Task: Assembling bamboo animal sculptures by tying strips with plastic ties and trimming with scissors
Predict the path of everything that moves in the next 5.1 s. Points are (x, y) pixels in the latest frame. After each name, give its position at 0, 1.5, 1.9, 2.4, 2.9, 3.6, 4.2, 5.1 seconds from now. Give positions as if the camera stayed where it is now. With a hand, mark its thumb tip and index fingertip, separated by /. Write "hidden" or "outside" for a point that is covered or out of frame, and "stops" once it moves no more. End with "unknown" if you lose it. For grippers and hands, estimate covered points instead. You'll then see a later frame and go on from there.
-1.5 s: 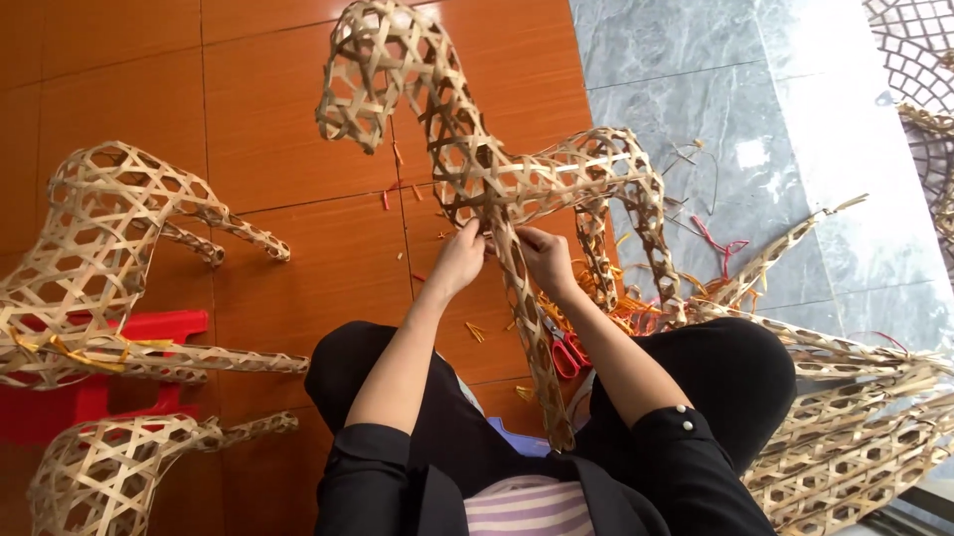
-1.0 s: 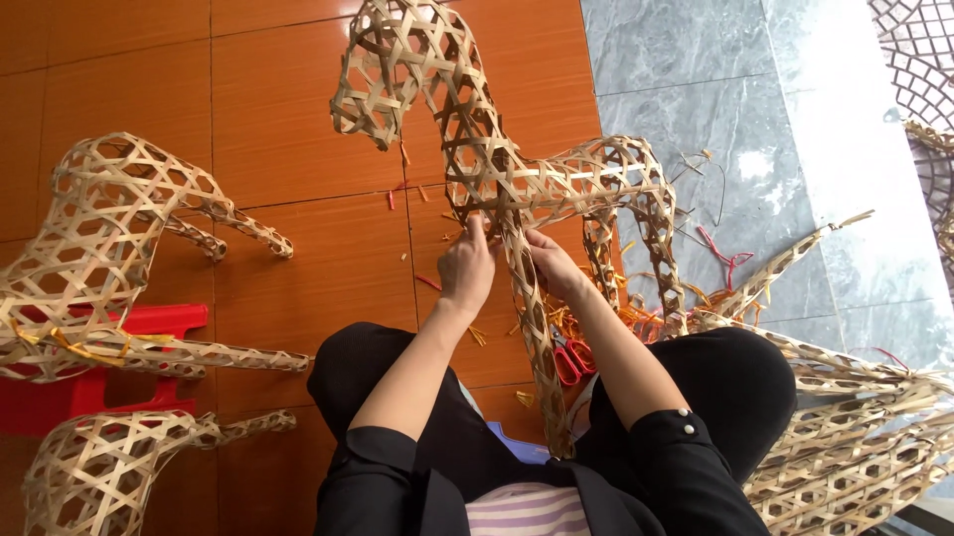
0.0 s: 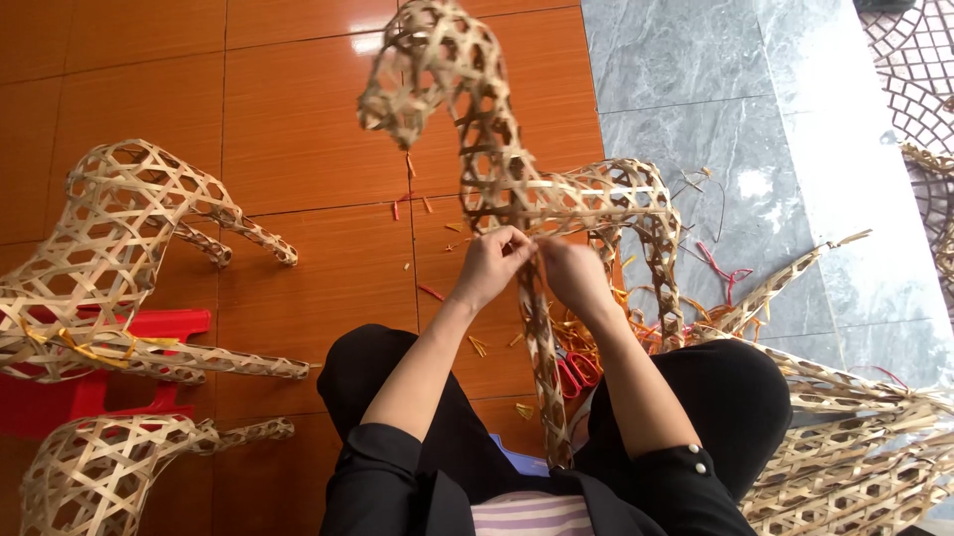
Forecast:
woven bamboo horse frame: (529, 194) (525, 193) (521, 197) (521, 188) (516, 195) (509, 204) (515, 199) (519, 191)
bunch of orange plastic ties: hidden (619, 206) (618, 210) (618, 201) (587, 234) (562, 225) (630, 235) (631, 243)
left hand: (538, 245)/(532, 249) (526, 249)/(528, 244) (520, 246)/(524, 245) (512, 242)/(511, 247) (528, 232)/(528, 246) (519, 247)/(515, 244) (524, 248)/(527, 244) (505, 235)/(508, 220)
right hand: (543, 255)/(532, 243) (532, 235)/(527, 232) (528, 253)/(532, 243) (533, 231)/(546, 234) (541, 231)/(546, 237) (529, 245)/(527, 252) (536, 249)/(517, 215) (521, 245)/(514, 244)

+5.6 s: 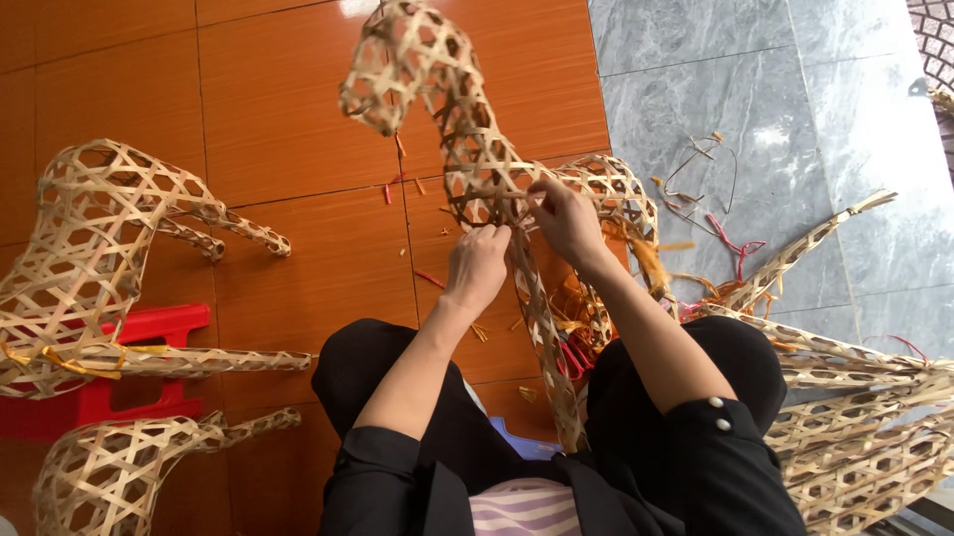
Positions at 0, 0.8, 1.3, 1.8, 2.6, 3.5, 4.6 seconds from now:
woven bamboo horse frame: (510, 182) (495, 199) (497, 205) (490, 203) (501, 209) (523, 205) (502, 210)
red-handled scissors: (572, 348) (572, 348) (572, 319) (571, 296) (524, 270) (570, 311) (546, 331)
bunch of orange plastic ties: (634, 246) (541, 197) (464, 149) (448, 148) (480, 184) (556, 226) (554, 306)
left hand: (499, 237)/(509, 235) (506, 229)/(501, 230) (485, 185)/(485, 197) (484, 163)/(494, 167) (495, 200)/(503, 201) (539, 247)/(539, 258) (573, 275)/(573, 272)
right hand: (528, 215)/(524, 196) (531, 238)/(509, 229) (584, 340)/(581, 324) (572, 313)/(582, 296) (508, 286)/(524, 274) (553, 328)/(560, 313) (573, 268)/(560, 271)

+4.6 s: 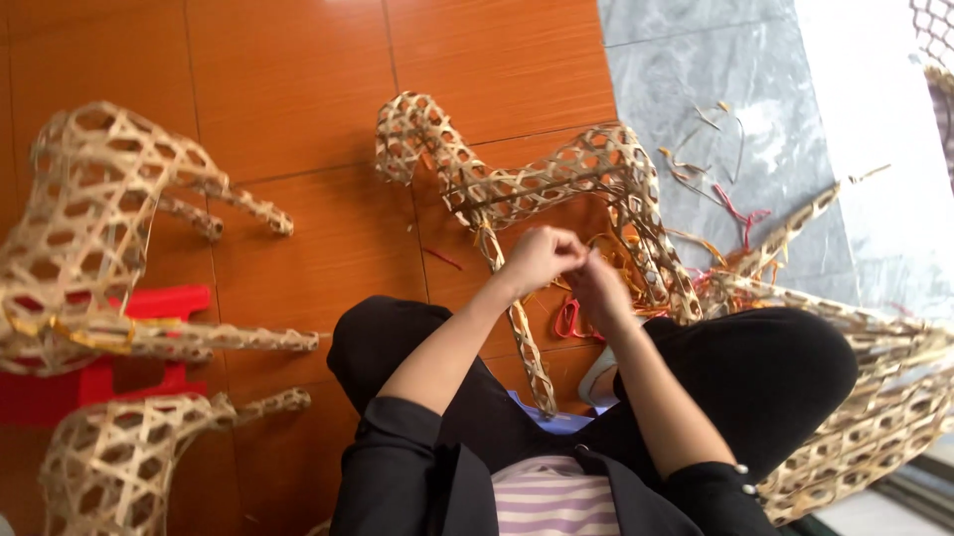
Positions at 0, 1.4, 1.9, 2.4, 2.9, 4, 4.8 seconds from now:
woven bamboo horse frame: (504, 194) (575, 172) (563, 174) (565, 191) (552, 188) (555, 204) (555, 190)
left hand: (580, 261)/(580, 258) (524, 180)/(521, 183) (520, 197)/(509, 183) (512, 201)/(495, 194) (502, 204)/(513, 194) (509, 214)/(521, 204) (531, 217)/(524, 224)
right hand: (579, 255)/(564, 257) (577, 168)/(576, 174) (537, 185)/(531, 189) (536, 186)/(530, 208) (527, 194)/(515, 195) (533, 200)/(525, 204) (525, 208)/(524, 213)

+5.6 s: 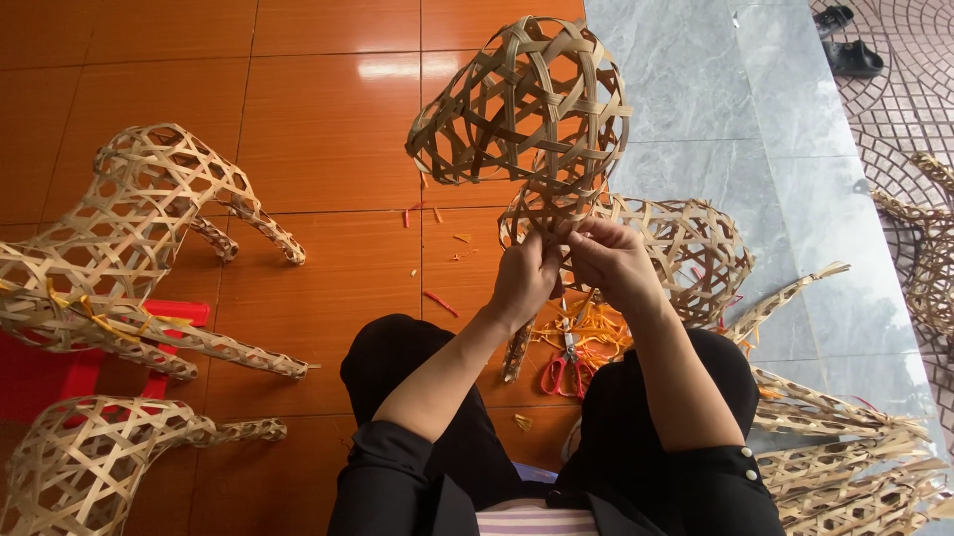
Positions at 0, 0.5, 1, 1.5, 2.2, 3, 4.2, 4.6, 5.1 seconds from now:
single orange plastic tie: hidden hidden (581, 234) hidden hidden hidden hidden (560, 244) (559, 245)
left hand: (561, 244)/(560, 253) (555, 230)/(566, 240) (552, 231)/(553, 212) (562, 236)/(562, 221) (550, 234)/(568, 229) (537, 226)/(535, 216) (551, 235)/(550, 239) (547, 234)/(559, 234) (556, 243)/(561, 242)
right hand: (575, 233)/(564, 231) (581, 227)/(567, 223) (598, 260)/(597, 229) (577, 226)/(570, 222) (544, 235)/(544, 219) (558, 224)/(546, 228) (549, 250)/(555, 206) (550, 255)/(569, 209) (563, 258)/(567, 214)

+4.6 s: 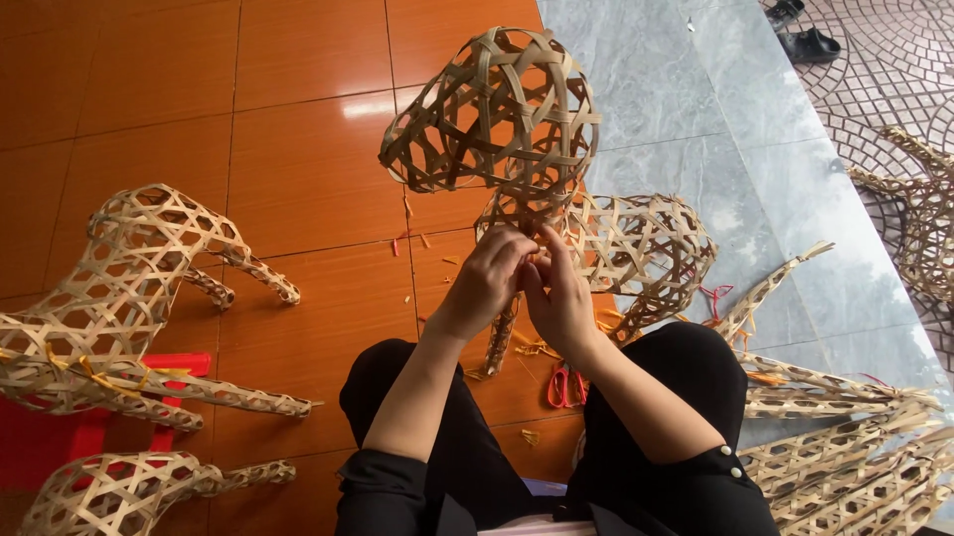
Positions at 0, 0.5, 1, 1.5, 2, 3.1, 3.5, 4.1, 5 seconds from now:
woven bamboo horse frame: (566, 231) (566, 233) (575, 227) (564, 229) (555, 224) (551, 218) (552, 230) (559, 229) (567, 217)
single orange plastic tie: (540, 256) (538, 257) (482, 273) (487, 297) (491, 318) (520, 294) (542, 267) (515, 241) hidden
left hand: (526, 248)/(537, 246) (536, 255)/(540, 254) (530, 258)/(527, 257) (530, 246)/(530, 254) (510, 254)/(514, 247) (518, 247)/(515, 245) (513, 253)/(516, 249) (529, 267)/(531, 274) (517, 250)/(510, 234)
right hand: (532, 268)/(543, 222) (543, 269)/(542, 226) (545, 252)/(537, 250) (538, 253)/(522, 237) (543, 246)/(541, 257) (536, 248)/(531, 243) (517, 267)/(525, 272) (540, 269)/(511, 258) (537, 255)/(523, 248)

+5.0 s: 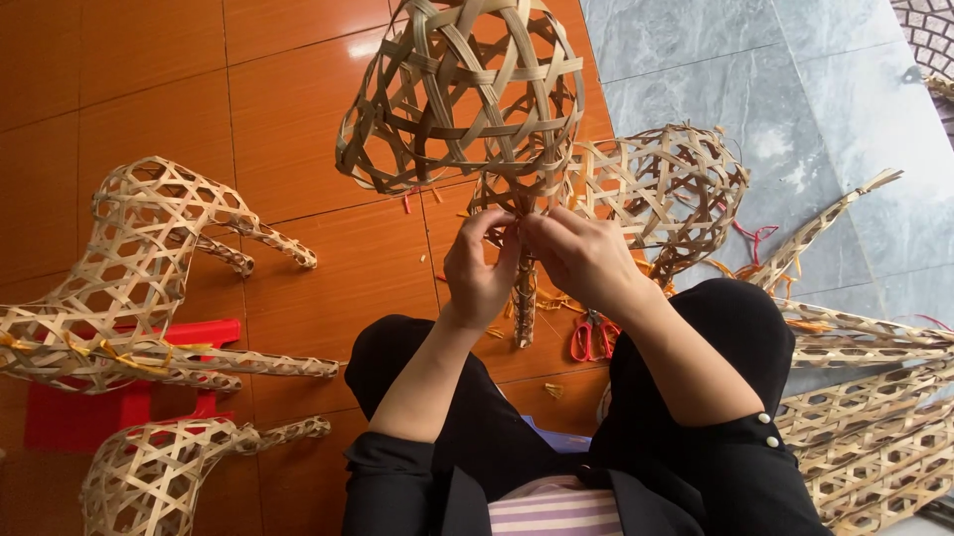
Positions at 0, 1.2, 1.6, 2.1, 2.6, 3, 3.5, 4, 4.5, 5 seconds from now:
woven bamboo horse frame: (566, 186) (548, 176) (535, 166) (522, 171) (506, 198) (508, 202) (527, 222) (537, 223) (544, 227) (551, 231)
red-handled scissors: (592, 325) (592, 325) (595, 306) (577, 345) (644, 376) (625, 335) (607, 318) (617, 325) stops
single orange plastic tie: hidden hidden (474, 181) (459, 214) (441, 239) (443, 238) (453, 248) (459, 246) (463, 249) (465, 254)
left hand: (514, 224)/(504, 209) (507, 196)/(505, 210) (468, 182)/(478, 197) (457, 171)/(470, 191) (432, 173)/(425, 200) (429, 170)/(424, 197) (456, 188)/(447, 213) (464, 188)/(452, 212) (469, 190)/(460, 212) (475, 193)/(464, 216)
right hand: (535, 230)/(519, 223) (530, 307)/(536, 312) (593, 344)/(598, 318) (566, 333)/(557, 347) (634, 393)/(633, 370) (637, 363)/(658, 336) (612, 349)/(633, 324) stops

